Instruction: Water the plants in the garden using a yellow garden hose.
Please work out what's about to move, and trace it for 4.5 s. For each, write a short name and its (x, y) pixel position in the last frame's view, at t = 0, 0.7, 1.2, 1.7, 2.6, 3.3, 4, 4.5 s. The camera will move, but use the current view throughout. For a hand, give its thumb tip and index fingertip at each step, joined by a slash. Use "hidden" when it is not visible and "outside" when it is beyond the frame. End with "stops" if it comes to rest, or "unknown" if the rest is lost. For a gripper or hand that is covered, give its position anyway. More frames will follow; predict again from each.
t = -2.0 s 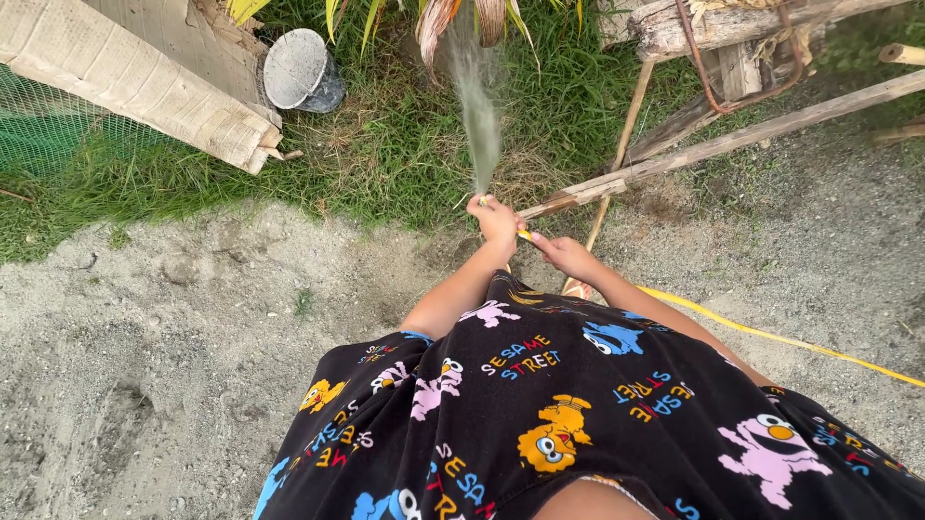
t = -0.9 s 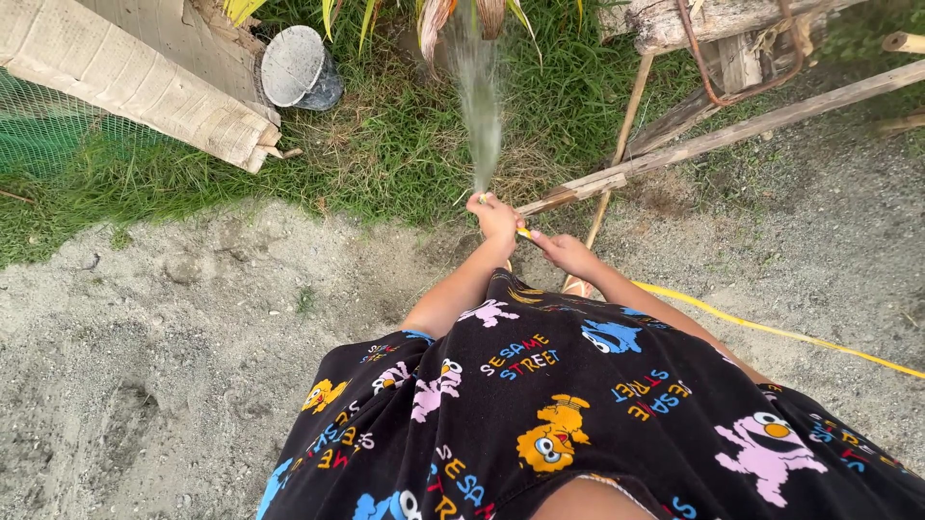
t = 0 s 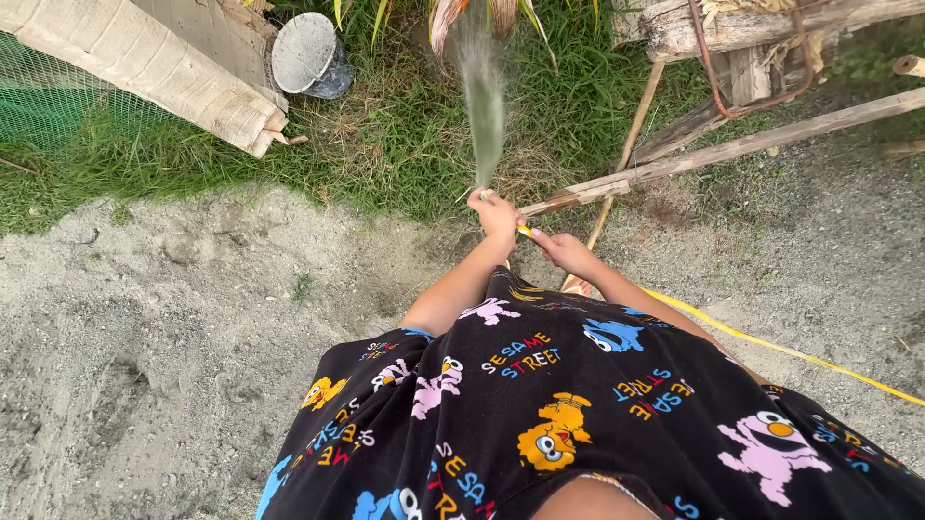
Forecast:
yellow garden hose: (525, 230) (527, 233) (526, 234) (525, 234) (542, 236) (534, 204) (532, 225) (538, 228)
left hand: (490, 189)/(488, 190) (493, 190)/(490, 192) (493, 191)/(490, 192) (493, 192)/(489, 192) (503, 203)/(496, 203) (503, 173)/(492, 171) (492, 180)/(480, 178) (497, 183)/(488, 180)
right hand: (533, 232)/(552, 262) (534, 234)/(555, 265) (534, 235)/(553, 266) (532, 235)/(553, 265) (550, 237)/(576, 262) (553, 212)/(574, 240) (540, 220)/(548, 247) (538, 201)/(531, 209)

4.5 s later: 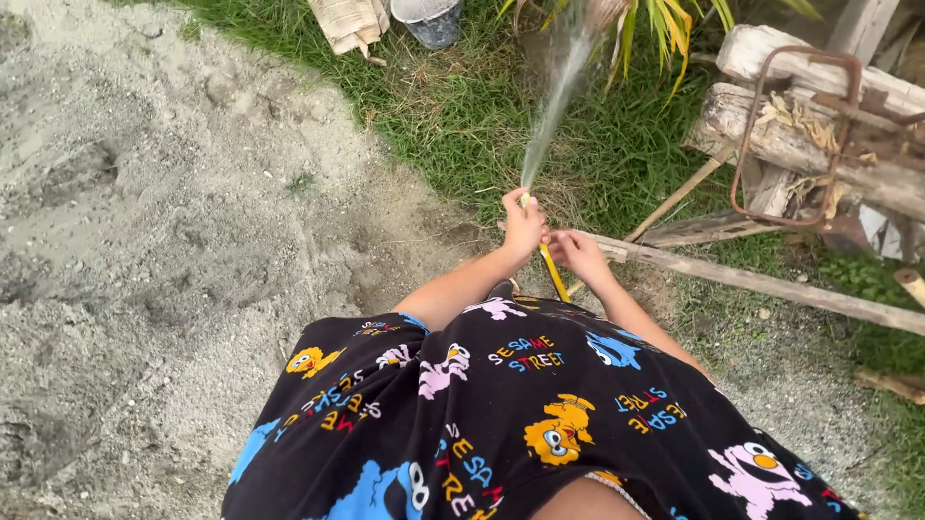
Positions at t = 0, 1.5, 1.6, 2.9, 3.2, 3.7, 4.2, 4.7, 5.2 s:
right hand: (559, 234)/(549, 238) (556, 223)/(537, 231) (558, 223)/(539, 223) (558, 220)/(539, 222) stops

